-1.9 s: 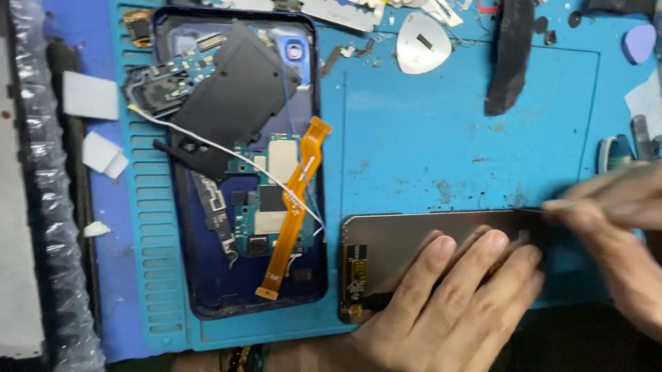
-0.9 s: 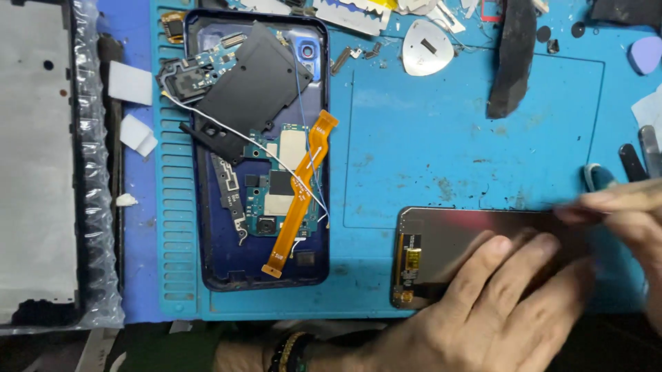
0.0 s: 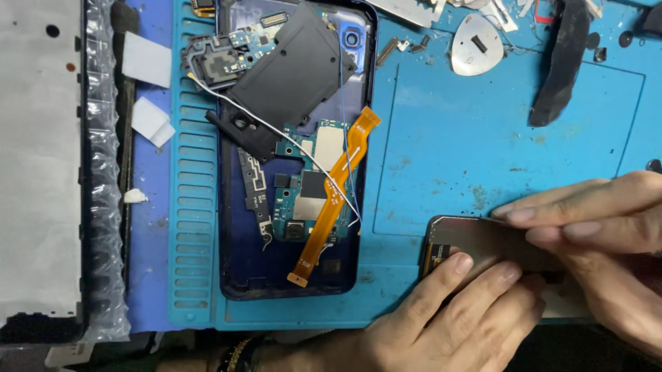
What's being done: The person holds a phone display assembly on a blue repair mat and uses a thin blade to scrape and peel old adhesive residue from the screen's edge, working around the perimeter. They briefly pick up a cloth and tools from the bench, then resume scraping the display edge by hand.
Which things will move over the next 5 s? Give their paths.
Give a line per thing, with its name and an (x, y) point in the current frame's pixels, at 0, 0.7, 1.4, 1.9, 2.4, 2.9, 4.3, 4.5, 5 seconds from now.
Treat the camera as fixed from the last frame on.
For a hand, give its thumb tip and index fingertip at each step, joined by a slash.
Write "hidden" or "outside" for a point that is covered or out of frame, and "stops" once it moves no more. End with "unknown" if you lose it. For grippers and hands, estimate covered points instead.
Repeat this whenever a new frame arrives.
right hand: (547, 230)/(556, 234) (566, 232)/(582, 225) (542, 223)/(522, 221) (542, 221)/(522, 225) (555, 221)/(549, 239) (561, 220)/(560, 231) (514, 218)/(519, 234) (536, 219)/(530, 234) (551, 220)/(533, 220)

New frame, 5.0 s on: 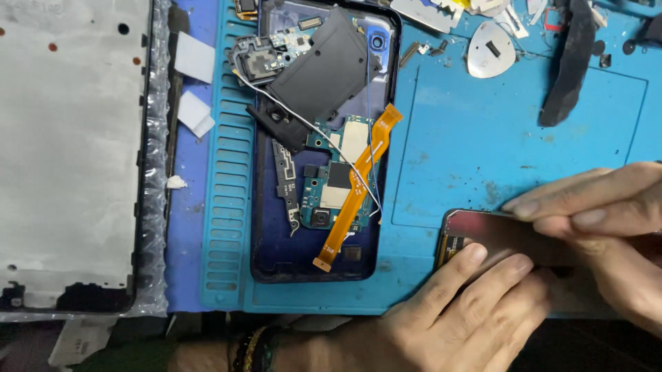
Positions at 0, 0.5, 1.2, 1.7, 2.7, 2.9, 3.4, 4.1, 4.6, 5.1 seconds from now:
thin metal-handled blade knife: (584, 223) (578, 222) (564, 227) (567, 226) (561, 226) (557, 233) (569, 230) (573, 229) (552, 231) (585, 209)
left hand: (529, 301)/(549, 281) (528, 298)/(548, 276) (526, 295)/(548, 266) (531, 287)/(553, 265) (527, 287)/(545, 265) (527, 302)/(545, 278) (526, 297)/(550, 273) (525, 298)/(548, 275) (523, 292)/(544, 270) (516, 304)/(537, 279)
right hand: (552, 218)/(535, 219) (547, 221)/(540, 240) (510, 233)/(521, 237) (534, 228)/(553, 241) (529, 237)/(550, 228) (500, 222)/(516, 231) (520, 233)/(531, 242) (525, 234)/(539, 239) (505, 224)/(512, 237) (568, 207)/(554, 194)

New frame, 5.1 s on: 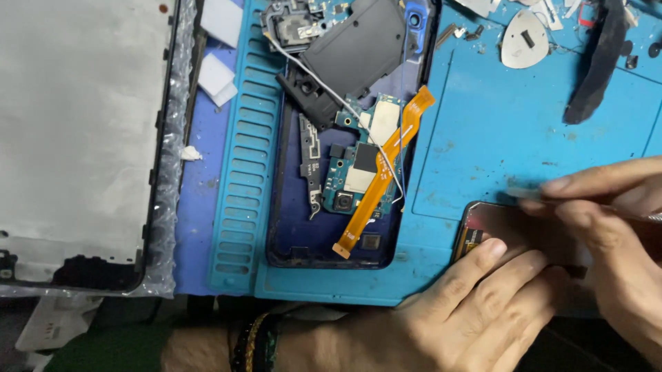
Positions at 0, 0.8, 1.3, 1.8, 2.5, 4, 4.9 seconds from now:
phone display assembly: (540, 257) (536, 262) (534, 261) (530, 263) stops
thin metal-handled blade knife: (595, 208) (585, 218) (567, 221) (565, 228) (553, 226) (551, 227) (561, 228)
left hand: (537, 299)/(560, 274) (523, 303)/(540, 274) (526, 304)/(545, 274) (524, 306)/(541, 276) (523, 308)/(540, 275) (521, 300)/(537, 274) (520, 305)/(535, 278)
right hand: (578, 206)/(565, 192) (541, 244)/(517, 218) (565, 217)/(567, 215) (563, 229)/(557, 216) (556, 231)/(571, 212) (543, 220)/(541, 225) (549, 221)/(526, 228)

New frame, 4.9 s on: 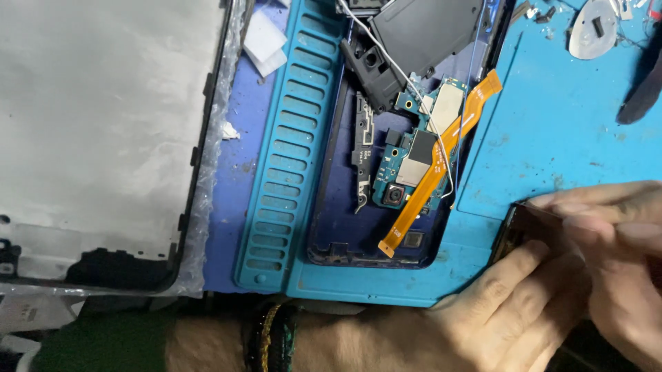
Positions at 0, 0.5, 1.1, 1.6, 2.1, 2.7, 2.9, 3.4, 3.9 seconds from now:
phone display assembly: (575, 262) (581, 260) (570, 265) (581, 265) (582, 262) (586, 263) (589, 264) (581, 262) (582, 261)
thin metal-handled blade knife: (590, 226) (602, 217) (604, 224) (609, 229) (608, 228) (621, 235) (614, 237) stops
left hand: (567, 306)/(587, 279) (570, 308)/(595, 276) (563, 305)/(598, 280) (575, 308)/(601, 279) (576, 307)/(598, 279) (588, 303)/(617, 275) (585, 303)/(616, 277) (586, 302)/(610, 273) (590, 299)/(610, 270)
right hand: (579, 219)/(550, 225) (583, 235)/(563, 221) (580, 211)/(541, 245) (584, 215)/(580, 221) (579, 218)/(556, 213) (601, 220)/(575, 224) (582, 225)/(569, 214) (600, 218)/(583, 221) (597, 224)/(594, 216)

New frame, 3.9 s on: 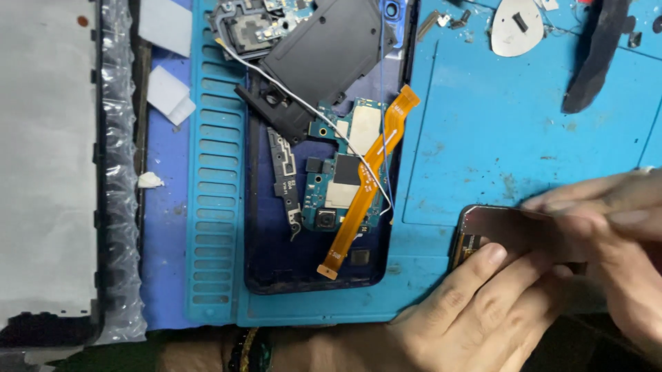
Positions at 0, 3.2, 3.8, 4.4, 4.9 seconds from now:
phone display assembly: (541, 259) outside outside outside outside
thin metal-handled blade knife: (595, 224) outside outside outside (625, 309)
left hand: (550, 300)/(570, 268) outside outside outside outside
right hand: (577, 214)/(573, 206) outside outside outside (642, 295)/(583, 292)

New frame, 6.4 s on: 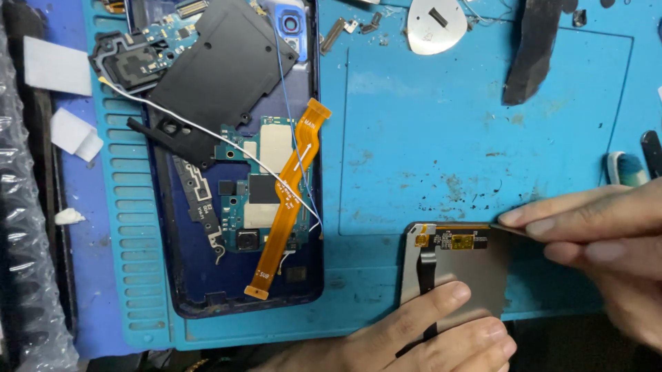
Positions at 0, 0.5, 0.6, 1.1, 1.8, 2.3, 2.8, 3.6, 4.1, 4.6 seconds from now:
thin metal-handled blade knife: (569, 248) (563, 245) (559, 245) (550, 243) (552, 240) (521, 243) (524, 247) (517, 243) (561, 213) (539, 214)
right hand: (576, 236)/(559, 239) (581, 236)/(544, 232) (584, 233)/(532, 231) (559, 237)/(538, 247) (572, 230)/(520, 231) (533, 248)/(521, 257) (547, 237)/(514, 240) (542, 236)/(512, 238) (554, 216)/(514, 198) (542, 225)/(504, 210)

